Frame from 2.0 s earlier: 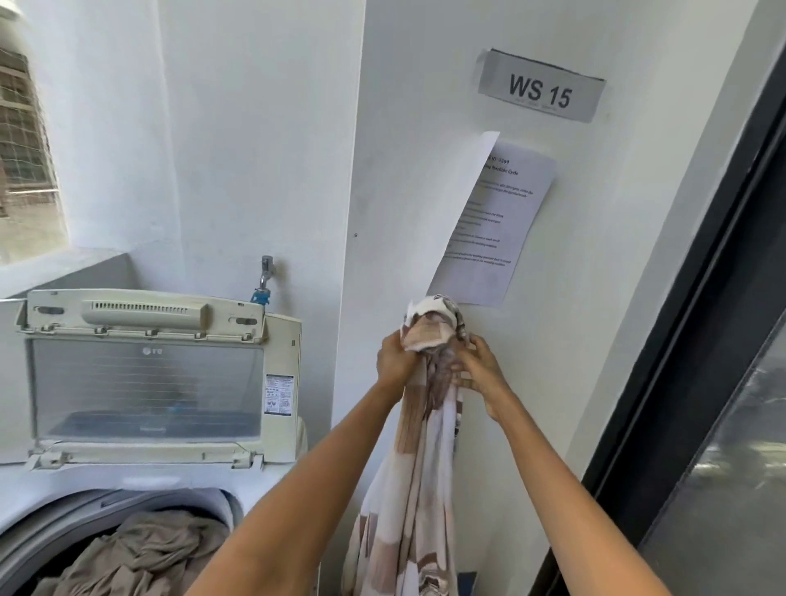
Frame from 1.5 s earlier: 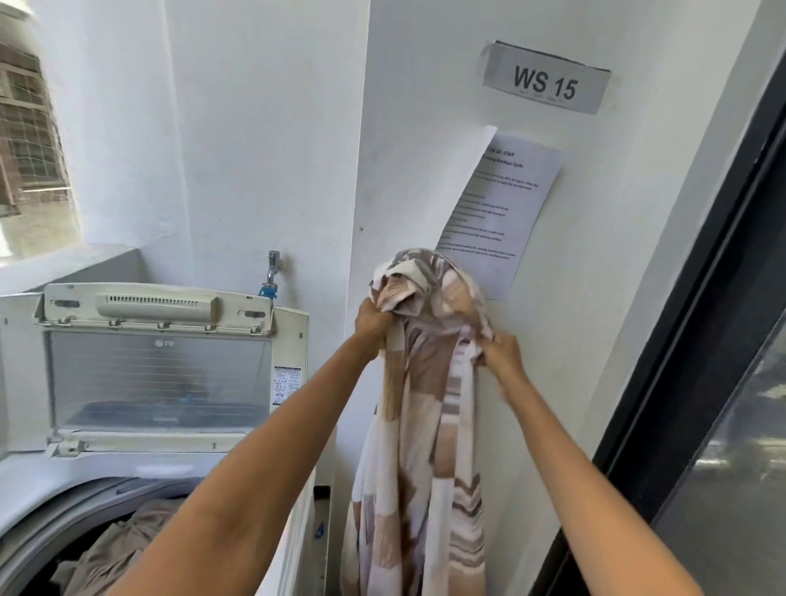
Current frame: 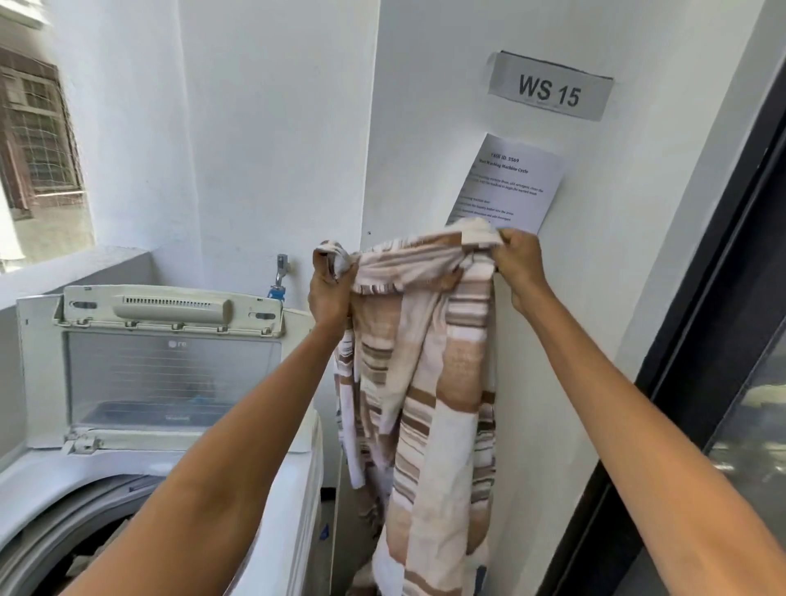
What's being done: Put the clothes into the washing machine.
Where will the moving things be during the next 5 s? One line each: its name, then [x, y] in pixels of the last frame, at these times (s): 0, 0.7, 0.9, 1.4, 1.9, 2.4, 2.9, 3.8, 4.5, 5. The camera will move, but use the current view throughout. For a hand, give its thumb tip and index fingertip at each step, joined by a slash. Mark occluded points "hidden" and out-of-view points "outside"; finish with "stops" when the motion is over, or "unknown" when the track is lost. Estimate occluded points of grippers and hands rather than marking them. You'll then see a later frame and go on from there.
white and brown patterned bedsheet: [424, 393] [262, 412] [247, 455] [209, 508] [234, 477] [215, 397] [187, 474] [167, 405] [165, 481] [138, 500]
left hand: [355, 264]/[336, 266] [114, 246]/[108, 266] [116, 379]/[96, 397] [201, 434]/[202, 423] [221, 368]/[226, 368] [151, 336]/[158, 343] [193, 362]/[202, 346] [99, 270]/[108, 294] [48, 384]/[56, 403] [84, 382]/[98, 392]
right hand: [478, 250]/[478, 253] [271, 285]/[274, 287] [228, 337]/[230, 338] [191, 415]/[198, 399] [301, 485]/[317, 490] [251, 245]/[247, 260] [201, 339]/[197, 349] [208, 265]/[226, 266] [166, 388]/[182, 379] [121, 347]/[105, 361]

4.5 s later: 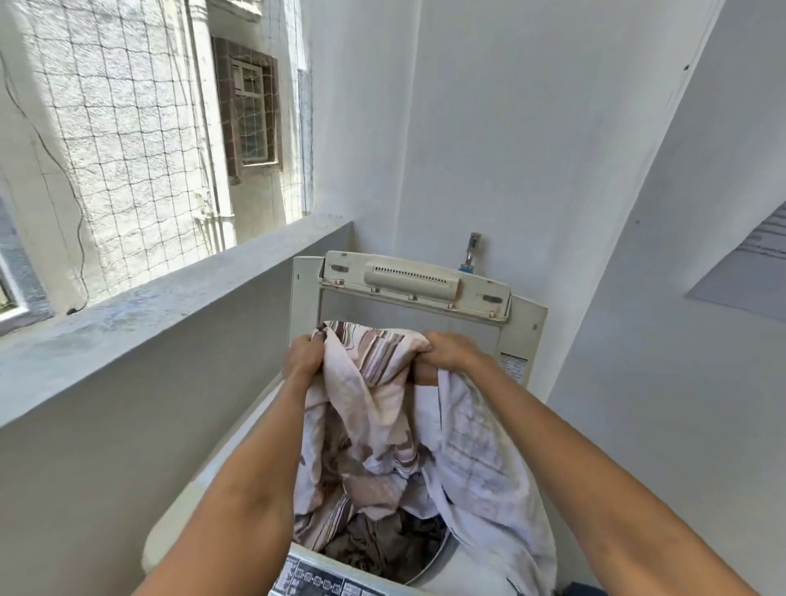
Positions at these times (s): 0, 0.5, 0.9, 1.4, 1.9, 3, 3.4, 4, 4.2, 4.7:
white and brown patterned bedsheet: [405, 436] [400, 450] [395, 467] [391, 481] [426, 477] [457, 386] [426, 406] [444, 451] [454, 454] [462, 413]
left hand: [320, 332]/[320, 348] [359, 339]/[356, 346] [334, 350]/[341, 351] [329, 421]/[311, 413] [395, 446]/[374, 404] [406, 259]/[400, 259] [405, 333]/[383, 311] [463, 341]/[446, 349] [461, 314]/[462, 332] [419, 256]/[421, 270]
right hand: [415, 355]/[422, 349] [392, 314]/[382, 325] [398, 407]/[412, 377] [426, 481]/[448, 442] [475, 410]/[477, 414] [557, 270]/[555, 279] [486, 223]/[487, 237] [476, 353]/[472, 336] [489, 365]/[490, 355] [546, 289]/[548, 308]

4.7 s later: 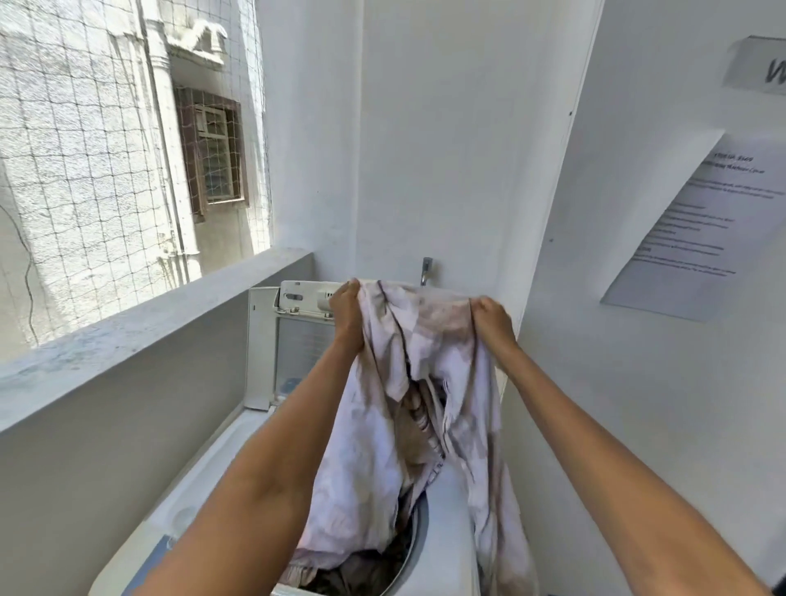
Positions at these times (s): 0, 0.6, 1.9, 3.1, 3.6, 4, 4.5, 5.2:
white and brown patterned bedsheet: [408, 424] [367, 425] [411, 371] [378, 424] [383, 368] [369, 437] [376, 432] [366, 412]
left hand: [361, 280]/[363, 293] [316, 319]/[313, 322] [354, 252]/[346, 273] [355, 236]/[347, 250] [320, 313]/[325, 310] [375, 292]/[370, 283] [364, 274]/[363, 274] [357, 263]/[349, 254]
right hand: [476, 303]/[477, 320] [410, 261]/[407, 277] [444, 156]/[440, 169] [409, 341]/[411, 338] [398, 111]/[387, 125] [386, 255]/[384, 261] [401, 399]/[411, 373] [343, 220]/[336, 203]

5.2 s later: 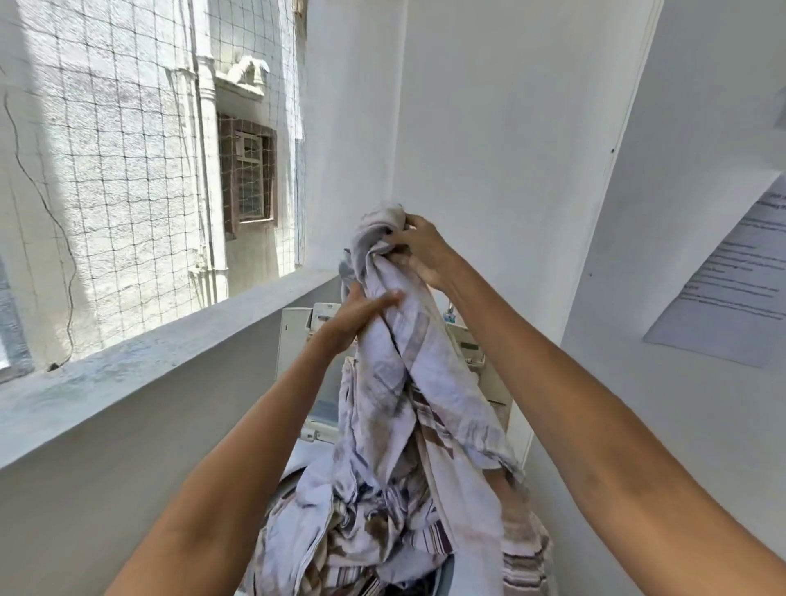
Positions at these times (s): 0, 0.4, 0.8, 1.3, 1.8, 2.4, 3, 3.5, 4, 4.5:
white and brown patterned bedsheet: [399, 442] [403, 446] [386, 449] [378, 442] [409, 465] [370, 456] [372, 494] [399, 504] [371, 484] [378, 471]
left hand: [396, 290]/[386, 281] [401, 269]/[383, 263] [358, 276]/[353, 287] [360, 292]/[351, 299] [374, 337]/[375, 339] [305, 289]/[308, 296] [318, 440]/[317, 441] [412, 382]/[405, 391] [362, 331]/[360, 342] [368, 338]/[367, 340]
right hand: [385, 248]/[380, 232] [418, 401]/[427, 377] [394, 301]/[387, 293] [361, 259]/[364, 282] [415, 321]/[422, 322] [371, 318]/[362, 305] [400, 353]/[401, 358] [411, 364]/[416, 366] [428, 409]/[422, 417] [365, 284]/[373, 278]

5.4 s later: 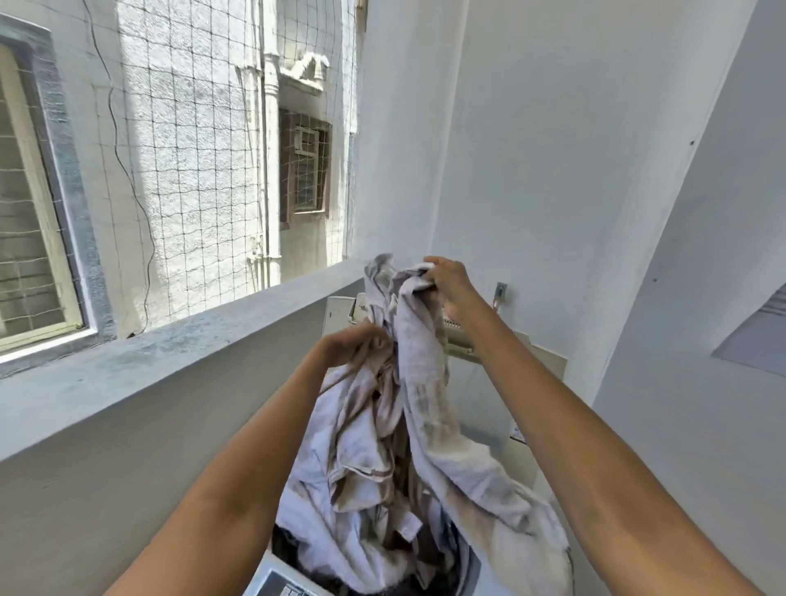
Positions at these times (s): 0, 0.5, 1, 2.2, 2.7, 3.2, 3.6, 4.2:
white and brown patterned bedsheet: [393, 455] [417, 485] [393, 474] [388, 528] [380, 530] [384, 547] [374, 537] [374, 575]
left hand: [396, 342]/[395, 342] [412, 340]/[417, 342] [379, 338]/[381, 336] [376, 472]/[328, 437] [389, 518]/[350, 499] [387, 532]/[347, 512] [377, 476]/[361, 482] [387, 555]/[375, 524]
right hand: [427, 282]/[416, 265] [420, 369]/[445, 330] [446, 371]/[439, 384] [396, 492]/[411, 431] [364, 576]/[389, 515] [403, 495]/[412, 488] [387, 522]/[427, 503] [363, 595]/[393, 547]

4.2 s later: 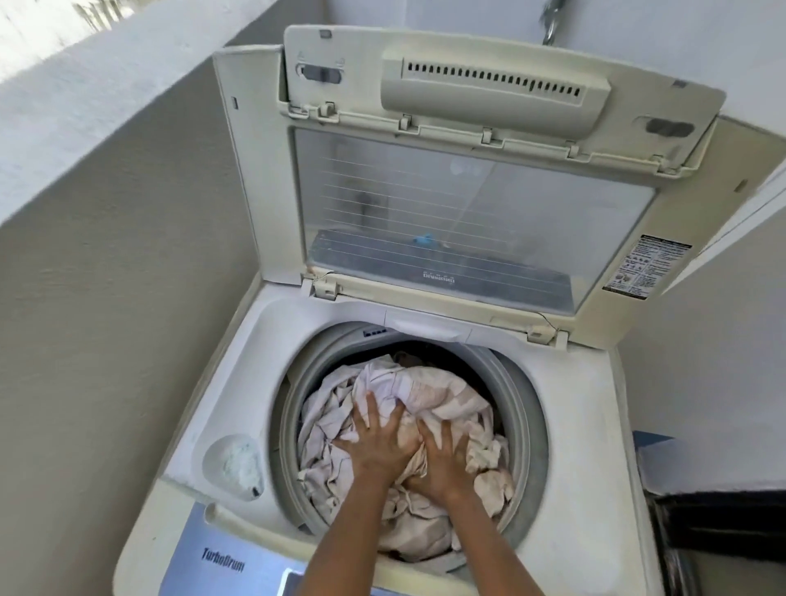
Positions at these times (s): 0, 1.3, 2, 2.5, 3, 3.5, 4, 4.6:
left hand: [422, 435]/[397, 398] [406, 425]/[387, 395] [410, 407]/[391, 384] [667, 402]/[639, 374] [680, 495]/[676, 499] [629, 498]/[614, 485] [678, 408]/[667, 392] [432, 410]/[431, 390]
right hand: [402, 478]/[423, 416] [400, 430]/[422, 407] [436, 418]/[447, 407] [656, 400]/[645, 399] [696, 503]/[678, 504] [642, 514]/[631, 517] [702, 403]/[678, 398] [461, 405]/[452, 393]

